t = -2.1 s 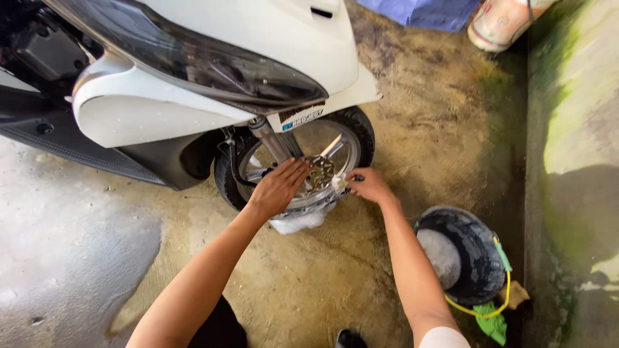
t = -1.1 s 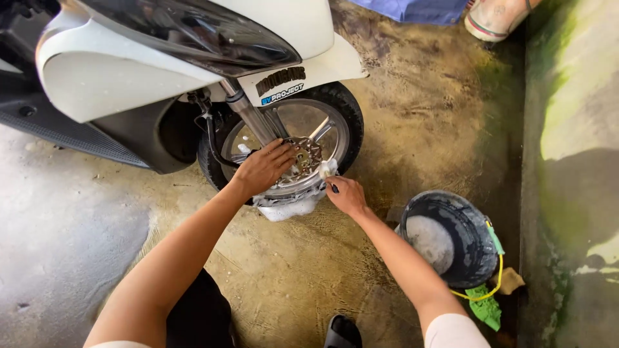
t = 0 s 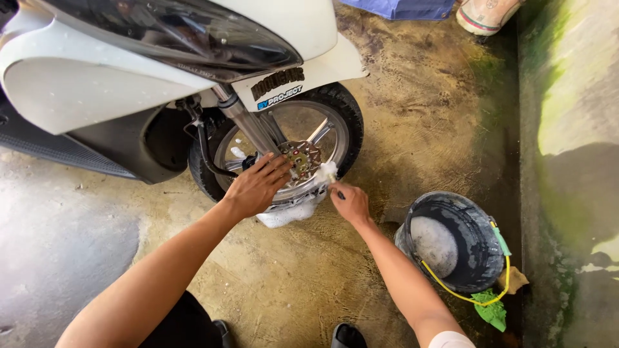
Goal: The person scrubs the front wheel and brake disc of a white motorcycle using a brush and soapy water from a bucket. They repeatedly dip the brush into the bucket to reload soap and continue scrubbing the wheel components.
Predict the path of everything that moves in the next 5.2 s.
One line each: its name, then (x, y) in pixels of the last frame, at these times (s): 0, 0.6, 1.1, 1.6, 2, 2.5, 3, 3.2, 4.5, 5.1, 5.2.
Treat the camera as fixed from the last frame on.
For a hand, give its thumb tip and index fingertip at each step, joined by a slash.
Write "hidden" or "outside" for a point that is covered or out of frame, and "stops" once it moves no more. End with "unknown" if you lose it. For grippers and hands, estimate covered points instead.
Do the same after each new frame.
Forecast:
left hand: (272, 191)/(288, 174) (262, 191)/(282, 176) (266, 189)/(287, 173) (267, 188)/(286, 174) (259, 190)/(287, 171) (268, 186)/(285, 175) stops
right hand: (333, 191)/(328, 187) (327, 196)/(322, 192) (319, 202)/(320, 187) (331, 189)/(325, 184) (332, 189)/(329, 185) (332, 191)/(328, 184) (335, 190)/(331, 184) (334, 190)/(327, 185) (332, 189)/(328, 185) (333, 187)/(327, 184) (333, 180)/(327, 176)

